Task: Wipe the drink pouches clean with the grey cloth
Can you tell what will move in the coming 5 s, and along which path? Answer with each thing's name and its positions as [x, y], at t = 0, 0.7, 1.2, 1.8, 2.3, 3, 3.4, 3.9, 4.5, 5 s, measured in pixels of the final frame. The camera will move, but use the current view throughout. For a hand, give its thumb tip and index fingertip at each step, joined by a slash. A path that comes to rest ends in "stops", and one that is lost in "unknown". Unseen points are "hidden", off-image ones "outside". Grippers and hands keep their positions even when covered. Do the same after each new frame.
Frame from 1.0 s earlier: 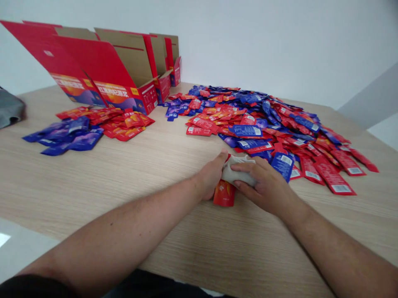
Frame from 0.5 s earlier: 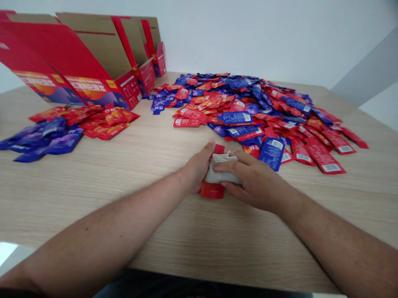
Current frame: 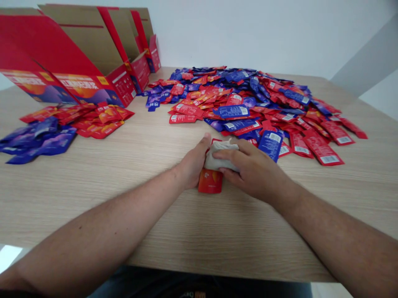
red drink pouch: [212, 169] [211, 170] [212, 169] [211, 171] [211, 171] [211, 173] [210, 173] [210, 171] [206, 182] [208, 168]
grey cloth: [222, 156] [221, 158] [228, 149] [226, 149] [232, 145] [228, 148] [225, 152] [223, 154] [214, 180] [216, 162]
left hand: [208, 136]/[234, 147] [207, 136]/[234, 146] [206, 134]/[233, 145] [207, 136]/[232, 149] [207, 136]/[232, 152] [207, 137]/[230, 154] [207, 136]/[231, 153] [205, 132]/[232, 144] [202, 126]/[223, 143] [201, 127]/[213, 138]
right hand: [223, 167]/[212, 156] [223, 168]/[212, 157] [226, 160]/[218, 147] [228, 159]/[219, 147] [230, 155]/[222, 142] [229, 157]/[221, 143] [228, 159]/[219, 147] [223, 168]/[212, 155] [219, 190]/[204, 182] [218, 174]/[207, 161]

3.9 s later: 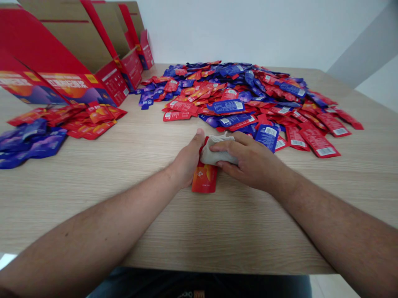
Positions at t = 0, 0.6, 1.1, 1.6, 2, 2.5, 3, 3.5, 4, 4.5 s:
red drink pouch: [206, 168] [202, 180] [204, 166] [203, 170] [204, 169] [203, 165] [202, 170] [202, 173] [202, 173] [203, 178]
grey cloth: [218, 151] [209, 177] [212, 159] [211, 165] [208, 166] [206, 186] [216, 160] [210, 177] [209, 164] [209, 160]
left hand: [199, 129]/[227, 140] [196, 123]/[218, 139] [195, 124]/[209, 134] [209, 137]/[213, 139] [206, 134]/[215, 139] [205, 133]/[214, 139] [205, 135]/[213, 140] [206, 135]/[214, 142] [206, 135]/[217, 141] [202, 130]/[218, 142]
right hand: [218, 165]/[207, 152] [215, 187]/[200, 179] [214, 171]/[203, 159] [214, 177]/[201, 169] [212, 182]/[198, 176] [214, 188]/[199, 186] [219, 176]/[205, 168] [217, 184]/[202, 178] [214, 175]/[202, 166] [212, 172]/[199, 163]

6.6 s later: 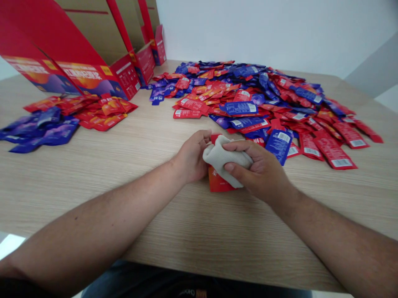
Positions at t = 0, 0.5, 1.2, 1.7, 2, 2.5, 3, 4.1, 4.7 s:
red drink pouch: [220, 167] [223, 161] [216, 152] stops
grey cloth: [226, 160] [243, 145] [236, 145] [239, 143] [228, 166] [235, 149] [228, 165] [227, 159] [234, 146]
left hand: [213, 132]/[223, 135] [223, 146]/[234, 144] [217, 136]/[226, 142] [214, 134]/[222, 140] [216, 135]/[223, 142] [212, 135]/[221, 138] stops
right hand: [222, 166]/[221, 149] [237, 145]/[239, 130] [238, 156]/[229, 146] [237, 156]/[229, 145] [232, 175]/[220, 168] [235, 164]/[225, 153] [232, 174]/[219, 167] [231, 167]/[220, 156] [232, 163]/[222, 151]

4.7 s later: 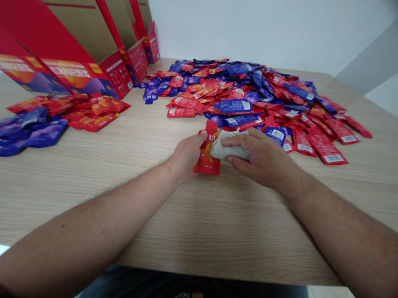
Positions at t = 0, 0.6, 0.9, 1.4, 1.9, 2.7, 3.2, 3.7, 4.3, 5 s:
red drink pouch: [208, 151] [212, 152] [212, 150] [212, 151] [213, 152] [214, 156] [213, 150] [213, 148] [209, 150] [204, 143]
grey cloth: [229, 145] [224, 149] [219, 157] [226, 147] [222, 149] [236, 136] [219, 159] [216, 161] [225, 148] [227, 147]
left hand: [208, 133]/[216, 137] [210, 135]/[218, 140] [212, 136]/[216, 141] [211, 136]/[219, 136] [210, 132]/[225, 136] [211, 132]/[227, 142] [210, 133]/[224, 140] [210, 134]/[223, 141] [211, 135]/[221, 137] [202, 130]/[215, 131]
right hand: [227, 162]/[217, 149] [226, 162]/[215, 151] [223, 167]/[210, 158] [226, 160]/[215, 149] [226, 160]/[215, 149] [232, 150]/[224, 137] [223, 169]/[209, 161] [220, 170]/[207, 163] [224, 163]/[213, 151] [227, 161]/[217, 150]

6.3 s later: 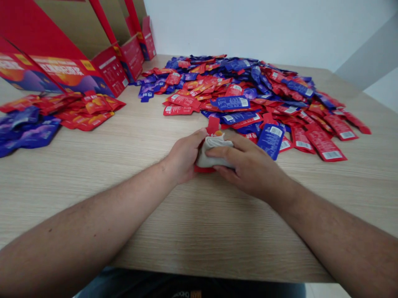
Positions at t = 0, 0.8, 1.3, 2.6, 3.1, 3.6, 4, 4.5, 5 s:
red drink pouch: [210, 145] [208, 149] [208, 158] [202, 150] [209, 152] [204, 152] [207, 152] [206, 152] [204, 149]
grey cloth: [215, 153] [229, 139] [223, 143] [232, 138] [241, 130] [220, 150] [224, 143] [222, 145] [219, 147]
left hand: [207, 131]/[220, 136] [203, 127]/[223, 134] [206, 124]/[224, 137] [206, 128]/[214, 130] [216, 142]/[215, 135] [210, 137]/[207, 135] [213, 130]/[225, 139] [207, 126]/[227, 136] [202, 132]/[223, 130]
right hand: [217, 164]/[205, 155] [227, 151]/[218, 139] [225, 152]/[216, 138] [230, 147]/[223, 135] [238, 137]/[235, 125] [221, 163]/[210, 152] [222, 155]/[215, 140] [220, 160]/[213, 145] [220, 160]/[211, 146]

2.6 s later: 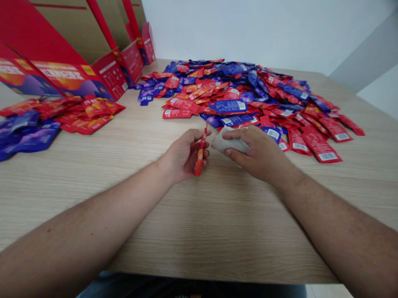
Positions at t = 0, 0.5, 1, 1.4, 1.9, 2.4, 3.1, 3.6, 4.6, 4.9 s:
red drink pouch: [201, 152] [208, 154] [203, 155] [206, 155] [205, 155] [203, 152] [204, 151] [209, 148] [207, 151] [207, 153]
grey cloth: [230, 141] [238, 133] [218, 152] [222, 145] [220, 148] [217, 150] [217, 149] [213, 155] [211, 159] [215, 154]
left hand: [205, 131]/[212, 133] [214, 145]/[213, 138] [209, 140]/[206, 138] [212, 133]/[223, 142] [206, 129]/[226, 139] [201, 134]/[221, 133] [204, 137]/[222, 134] [206, 134]/[221, 141] [208, 136]/[227, 138] [209, 137]/[226, 138]
right hand: [228, 150]/[221, 138] [236, 140]/[233, 128] [220, 166]/[209, 155] [221, 158]/[213, 143] [219, 162]/[212, 148] [219, 162]/[209, 148] [216, 163]/[209, 148] [215, 167]/[205, 154] [215, 168]/[204, 157] [216, 166]/[206, 153]

